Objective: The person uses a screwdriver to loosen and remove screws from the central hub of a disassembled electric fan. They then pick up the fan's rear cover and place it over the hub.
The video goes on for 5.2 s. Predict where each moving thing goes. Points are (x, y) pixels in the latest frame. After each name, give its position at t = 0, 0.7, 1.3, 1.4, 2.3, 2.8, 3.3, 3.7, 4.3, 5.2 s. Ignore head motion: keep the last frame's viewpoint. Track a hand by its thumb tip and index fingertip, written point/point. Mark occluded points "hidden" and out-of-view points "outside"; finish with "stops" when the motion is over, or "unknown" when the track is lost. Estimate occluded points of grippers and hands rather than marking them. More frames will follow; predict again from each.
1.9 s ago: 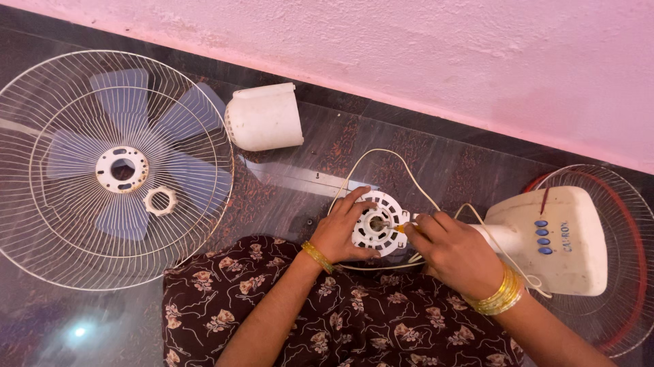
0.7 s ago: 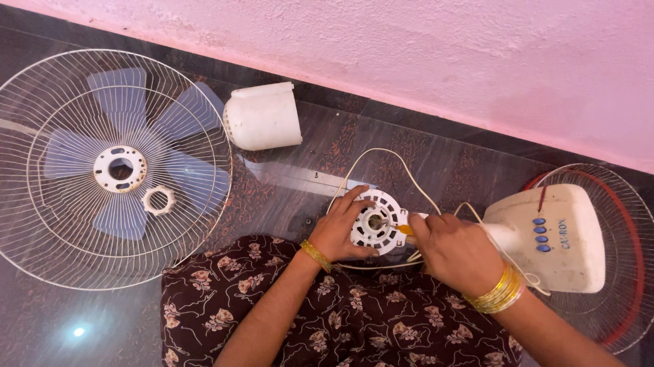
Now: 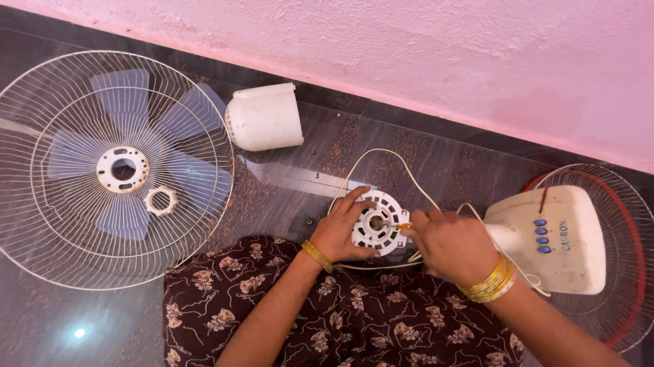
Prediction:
yellow-handled screwdriver: (402, 226) (402, 229) (401, 230) (406, 231) (411, 168) (321, 153) (309, 162) (390, 146) (403, 253) (399, 248)
right hand: (410, 237)/(430, 232) (403, 237)/(417, 228) (401, 237)/(420, 231) (405, 243)/(415, 219) (421, 182)/(407, 174) (329, 155)/(315, 146) (327, 160)/(317, 151) (372, 158)/(369, 152) (386, 250)/(386, 243) (379, 249)/(382, 242)

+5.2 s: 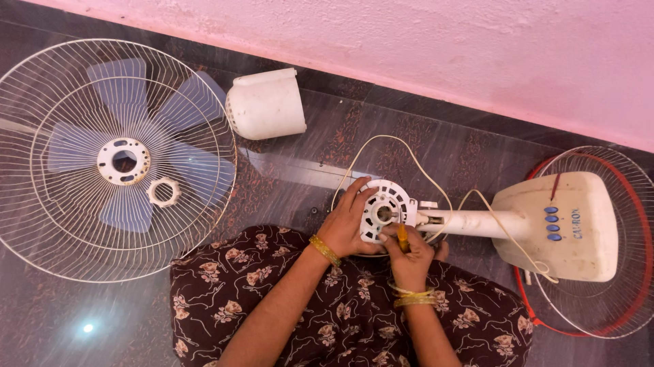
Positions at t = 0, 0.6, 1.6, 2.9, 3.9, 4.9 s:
yellow-handled screwdriver: (403, 234) (391, 235) (388, 236) (388, 231) (411, 239) (398, 226)
left hand: (382, 248)/(373, 188) (378, 247)/(375, 188) (378, 245)/(375, 189) (369, 227)/(370, 206) (376, 229)/(374, 219) (376, 226)/(374, 219)
right hand: (382, 236)/(385, 229) (382, 233)/(386, 226) (382, 237)/(384, 226) (382, 232)/(383, 220) (402, 250)/(405, 233) (419, 242)/(402, 224)

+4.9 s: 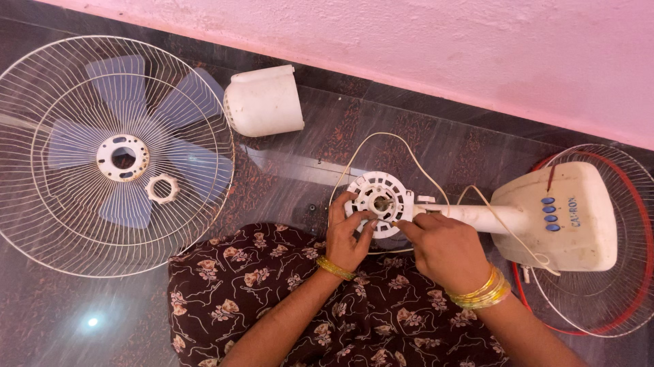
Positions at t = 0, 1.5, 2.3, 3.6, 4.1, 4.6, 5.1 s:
right hand: (418, 240)/(400, 222) (411, 241)/(403, 218) (422, 241)/(411, 225) (412, 236)/(404, 221) (396, 230)/(398, 213) (391, 222)/(403, 212) (388, 224)/(405, 219)

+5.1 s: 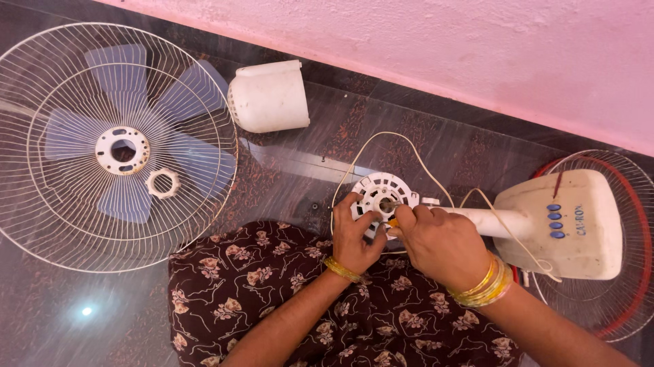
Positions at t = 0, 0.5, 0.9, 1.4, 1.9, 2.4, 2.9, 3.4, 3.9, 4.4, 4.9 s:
yellow-handled screwdriver: (394, 222) (390, 226) (393, 229) (386, 228) (402, 230) (410, 238) (402, 236) (398, 235) (387, 233) (407, 202) (412, 207)
right hand: (394, 227)/(412, 223) (411, 245)/(404, 234) (403, 235)/(416, 235) (406, 246)/(411, 235) (411, 235)/(408, 232) (417, 243)/(411, 232) (406, 247)/(403, 232) (402, 244)/(399, 235) (405, 244)/(393, 225) (408, 213)/(409, 195) (410, 213)/(406, 200)

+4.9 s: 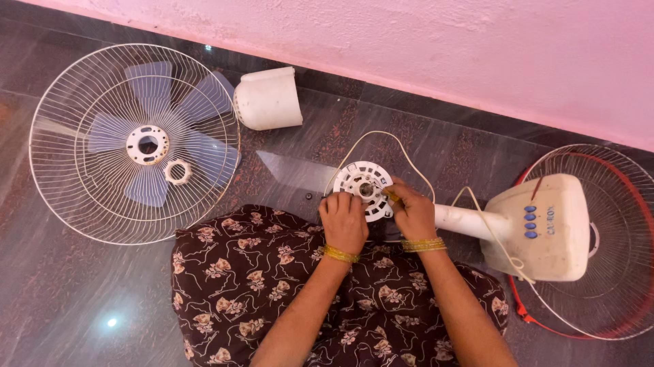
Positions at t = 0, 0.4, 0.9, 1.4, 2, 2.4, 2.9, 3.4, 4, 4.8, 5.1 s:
yellow-handled screwdriver: (390, 195) (393, 197) (394, 197) (405, 205) (374, 222) (376, 227) (373, 226) (369, 221) (376, 224) (360, 213) (351, 215)
left hand: (364, 205)/(358, 198) (364, 209)/(359, 202) (367, 207)/(361, 204) (371, 227)/(361, 181) (369, 226)/(357, 180) (369, 226)/(357, 182) (369, 227)/(355, 181) (370, 222)/(354, 182) (369, 230)/(356, 183) (362, 228)/(352, 184) (362, 226)/(352, 181)
right hand: (389, 200)/(385, 188) (390, 200)/(387, 188) (390, 200)/(389, 189) (403, 206)/(394, 190) (381, 236)/(374, 220) (377, 237)/(372, 221) (375, 234)/(370, 220) (370, 240)/(370, 222) (378, 231)/(371, 215) (370, 237)/(379, 230) (368, 238)/(373, 225)

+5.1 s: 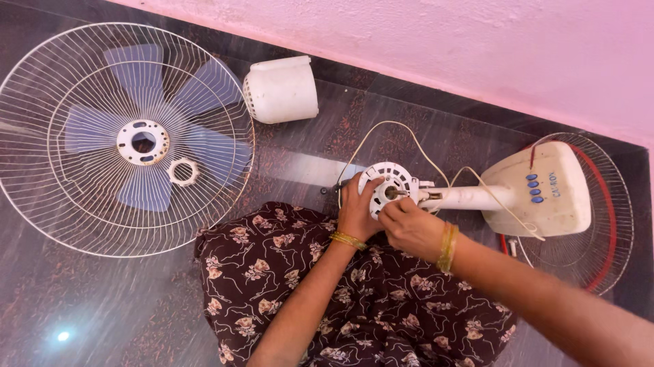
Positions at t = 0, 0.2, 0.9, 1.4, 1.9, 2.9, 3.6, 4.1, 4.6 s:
yellow-handled screwdriver: (384, 210) (409, 215) (392, 213) (398, 212) (408, 212) (402, 205) (401, 204) (418, 212) (414, 216)
left hand: (389, 221)/(381, 177) (396, 223)/(382, 180) (391, 220)/(383, 178) (392, 216)/(387, 179) (395, 219)/(385, 180) (395, 219)/(386, 179) (384, 216)/(386, 201) stops
right hand: (403, 232)/(407, 219) (420, 227)/(410, 212) (392, 213)/(397, 206) (391, 213)/(399, 209) (398, 209)/(400, 207) (390, 209)/(397, 210) (389, 210)/(401, 208) (405, 225)/(408, 216) (430, 227)/(416, 213)

